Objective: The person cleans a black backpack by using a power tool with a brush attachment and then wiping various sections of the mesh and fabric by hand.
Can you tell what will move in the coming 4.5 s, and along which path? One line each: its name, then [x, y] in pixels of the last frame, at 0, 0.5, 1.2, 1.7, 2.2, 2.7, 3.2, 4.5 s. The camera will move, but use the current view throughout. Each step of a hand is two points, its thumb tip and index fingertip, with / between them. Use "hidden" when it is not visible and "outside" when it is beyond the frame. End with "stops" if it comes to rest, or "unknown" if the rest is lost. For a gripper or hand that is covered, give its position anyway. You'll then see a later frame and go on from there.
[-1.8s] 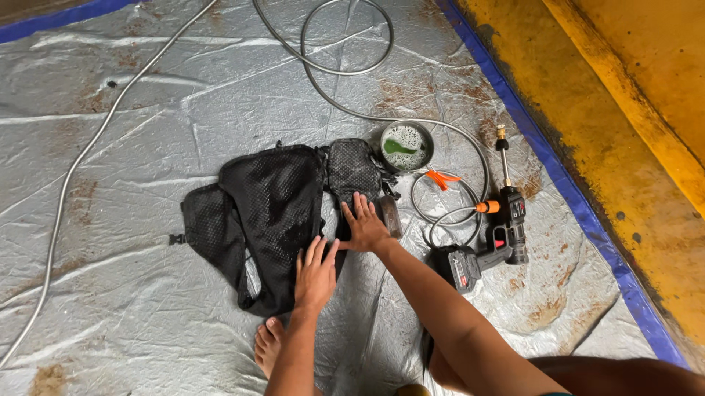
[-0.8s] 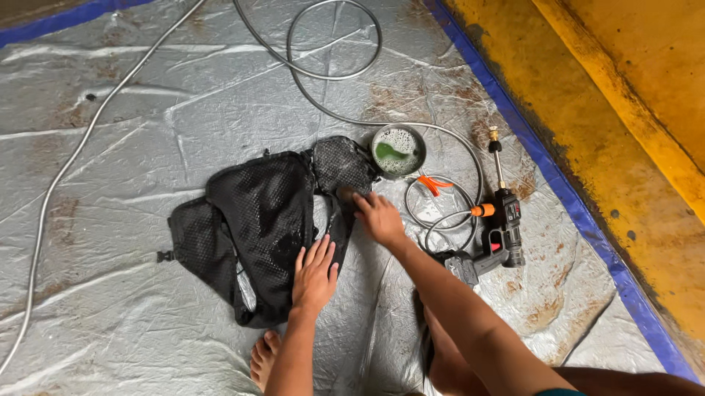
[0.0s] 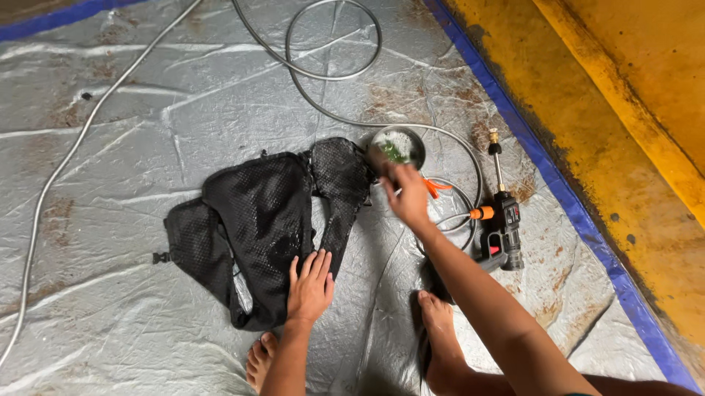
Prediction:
black mesh backpack: [264, 229] [265, 230] [266, 230] [269, 236] stops
brown wooden scrub brush: [380, 163] [332, 237] [362, 194] [330, 243] [349, 218] [353, 190] [339, 189] [333, 196]
left hand: [332, 274]/[331, 253] [329, 280]/[329, 255] [343, 277]/[336, 269] [341, 286]/[337, 275] [349, 287]/[331, 285] [367, 296]/[346, 251] stops
right hand: [380, 179]/[386, 168] [349, 249]/[335, 240] [367, 213]/[360, 190] [349, 247]/[330, 245] [357, 234]/[346, 213] [358, 206]/[347, 186] [351, 206]/[340, 186] [346, 213]/[336, 193]

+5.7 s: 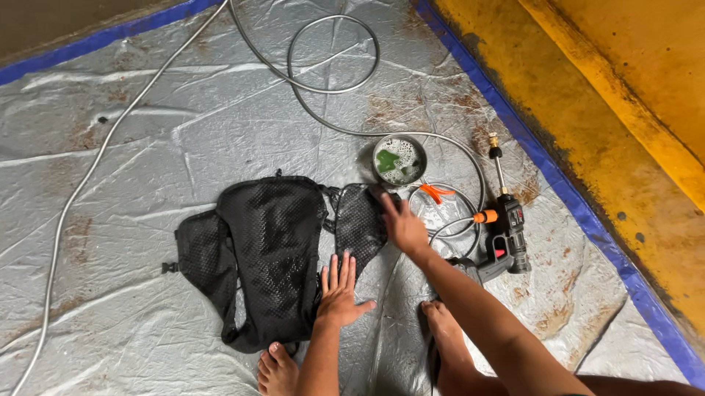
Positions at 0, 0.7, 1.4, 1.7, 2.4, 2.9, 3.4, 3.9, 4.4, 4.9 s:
brown wooden scrub brush: [380, 196] [369, 239] [362, 243] [397, 209] [357, 230] [357, 195] [373, 186] [350, 240] [354, 239] [356, 233]
right hand: [383, 212]/[383, 190] [390, 252]/[370, 237] [382, 259]/[364, 241] [397, 231]/[395, 206] [370, 244]/[354, 230] [364, 208]/[357, 191] [371, 202]/[373, 180] [363, 254]/[351, 238] [363, 259]/[354, 237] [368, 252]/[356, 232]

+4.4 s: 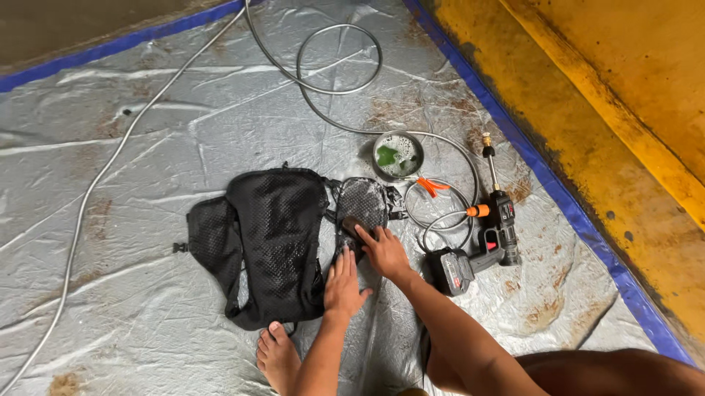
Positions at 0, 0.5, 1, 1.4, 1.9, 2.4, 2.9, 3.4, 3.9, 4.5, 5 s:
brown wooden scrub brush: [355, 228] [356, 221] [335, 243] [336, 229] [342, 222] [388, 219] [350, 224] [349, 210] [357, 201] [335, 253] [365, 231]
left hand: [372, 292]/[352, 253] [370, 292]/[354, 255] [370, 288]/[357, 255] [369, 288]/[357, 255] [371, 289]/[357, 256] [370, 290]/[355, 254] [331, 293]/[334, 276] [332, 282]/[329, 263] [330, 290]/[331, 276] stops
right hand: [362, 247]/[355, 226] [367, 240]/[357, 220] [352, 254]/[335, 244] [352, 243]/[335, 231] [356, 239]/[341, 220] [388, 237]/[388, 216] [359, 242]/[350, 224] [354, 231]/[349, 212] [361, 218]/[353, 200] [351, 266]/[334, 256] [376, 254]/[365, 230]

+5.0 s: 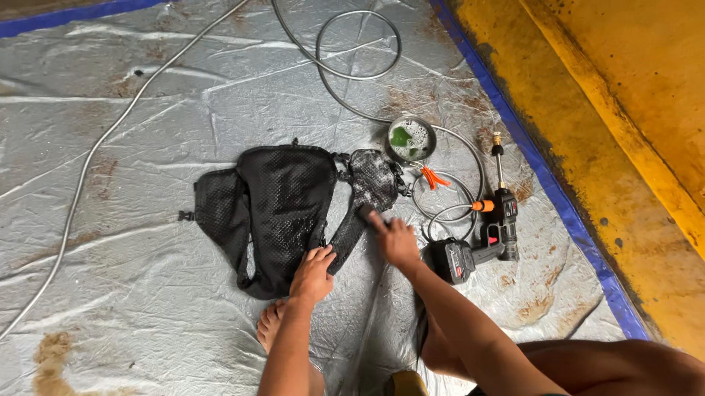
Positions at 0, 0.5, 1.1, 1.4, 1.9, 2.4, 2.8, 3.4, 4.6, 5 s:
brown wooden scrub brush: [370, 215] [375, 208] [353, 186] [350, 169] [355, 186] [337, 216] [341, 215] [343, 217] [332, 205] [341, 174]
left hand: [327, 274]/[334, 255] [328, 266]/[335, 248] [335, 244]/[318, 220] [333, 225]/[317, 209] [326, 244]/[316, 222] [327, 245]/[311, 226] stops
right hand: [378, 238]/[370, 214] [374, 227]/[385, 207] [353, 200]/[362, 183] [353, 183]/[361, 167] [355, 207]/[353, 184] [348, 234]/[337, 211] [347, 234]/[336, 213] [363, 227]/[341, 211] [347, 218]/[330, 206] [355, 186]/[342, 170]

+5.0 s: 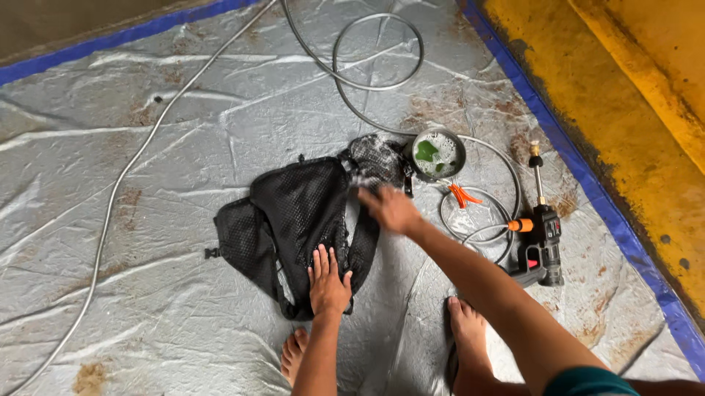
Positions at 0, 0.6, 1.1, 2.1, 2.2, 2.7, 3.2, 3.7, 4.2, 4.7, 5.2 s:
brown wooden scrub brush: [362, 195] [362, 248] [366, 247] [358, 252] [366, 256] [400, 258] [395, 269] [395, 270] [403, 259] [401, 258] [397, 261]
left hand: [351, 273]/[332, 249] [350, 272]/[332, 248] [351, 272]/[332, 248] [342, 282]/[334, 254] [342, 283]/[333, 256] [364, 289]/[370, 265] [368, 272]/[374, 266] [364, 267]/[367, 248] [371, 269]/[373, 272] [379, 279]/[378, 274] [368, 263]/[359, 257]
right hand: [378, 207]/[363, 191] [377, 260]/[357, 247] [379, 262]/[363, 244] [361, 270]/[368, 251] [371, 271]/[376, 250] [388, 273]/[408, 267] [390, 286]/[406, 278] [390, 286]/[406, 279] [398, 272]/[410, 268] [395, 271]/[409, 264] [392, 277]/[406, 266]

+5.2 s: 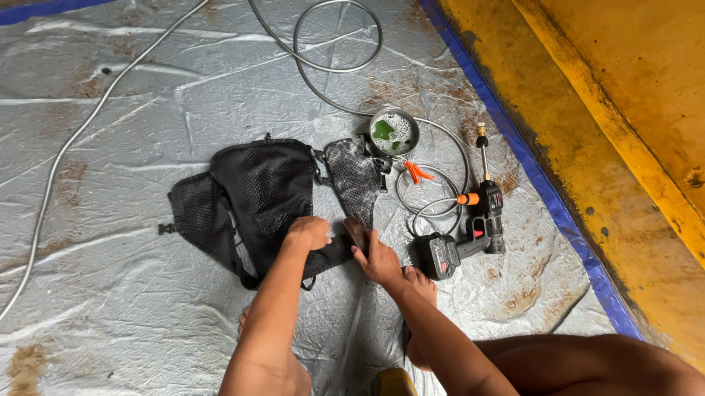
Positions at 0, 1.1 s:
right hand: [352, 248]/[366, 239] [355, 231]/[368, 226]

